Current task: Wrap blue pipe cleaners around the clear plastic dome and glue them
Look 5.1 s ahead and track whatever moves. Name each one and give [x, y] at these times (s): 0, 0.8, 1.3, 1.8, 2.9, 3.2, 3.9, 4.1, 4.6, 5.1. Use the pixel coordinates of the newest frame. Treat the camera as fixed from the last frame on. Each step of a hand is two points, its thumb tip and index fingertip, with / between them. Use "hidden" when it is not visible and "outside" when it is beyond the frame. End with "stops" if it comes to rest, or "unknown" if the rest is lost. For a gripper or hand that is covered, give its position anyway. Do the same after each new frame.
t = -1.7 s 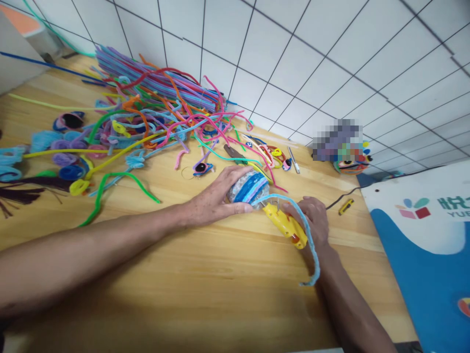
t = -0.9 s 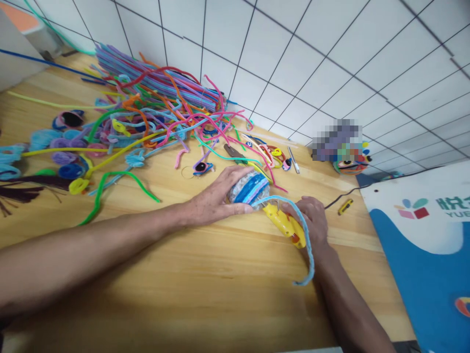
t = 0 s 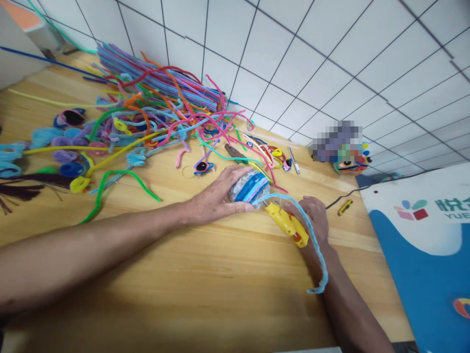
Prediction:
right hand: [290, 212]/[282, 206] [289, 214]/[280, 207] [294, 214]/[287, 201] [294, 214]/[289, 200] [295, 216]/[286, 204] [293, 218]/[286, 204] [296, 217]/[289, 204] [296, 216]/[286, 203] [292, 216]/[285, 204] [288, 218]/[282, 204]

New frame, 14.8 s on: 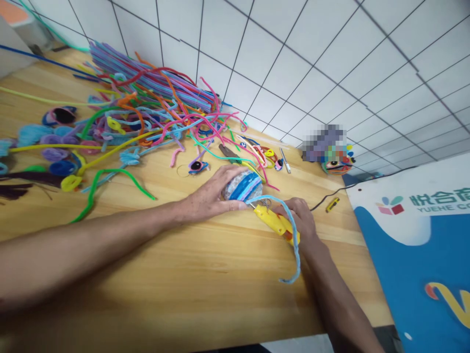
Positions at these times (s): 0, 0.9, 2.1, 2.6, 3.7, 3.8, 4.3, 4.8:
yellow hot glue gun: [277, 223] [283, 213] [305, 188] stops
light blue pipe cleaner: [294, 225] [295, 222] [296, 219] [288, 221] [278, 213] [278, 214] [278, 214] [275, 207]
right hand: [278, 218]/[269, 209] [282, 211]/[276, 204] [305, 188]/[318, 181] [265, 193]/[266, 191] [255, 191]/[257, 196] [255, 192]/[257, 196] [256, 190]/[257, 195] [250, 197]/[256, 193]

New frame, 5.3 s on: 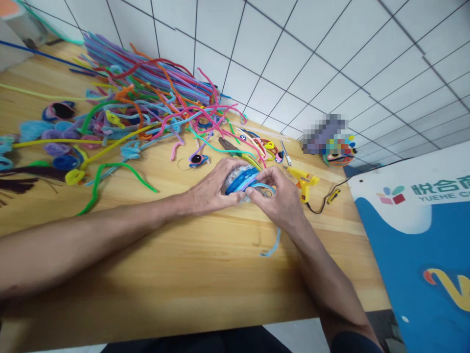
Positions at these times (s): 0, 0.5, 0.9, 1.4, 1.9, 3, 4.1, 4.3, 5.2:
light blue pipe cleaner: [274, 196] [275, 196] [275, 195] [276, 195] [275, 195] [286, 232] [289, 230] [287, 231] [287, 234]

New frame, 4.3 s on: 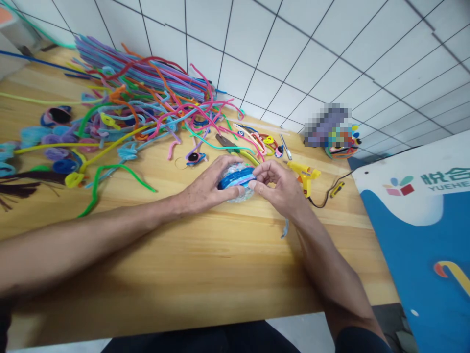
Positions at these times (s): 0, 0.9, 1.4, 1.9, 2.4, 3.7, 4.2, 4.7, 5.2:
light blue pipe cleaner: [286, 227] [287, 229] [286, 228] [285, 228] [286, 230] [249, 180] [246, 179] [246, 177] hidden
right hand: [247, 183]/[253, 177] [248, 184]/[253, 178] [249, 183]/[253, 178] [250, 182]/[253, 178] [249, 182]/[253, 178] [254, 178]/[248, 184] [251, 182]/[244, 182] [252, 188]/[242, 177] [239, 194]/[243, 176]

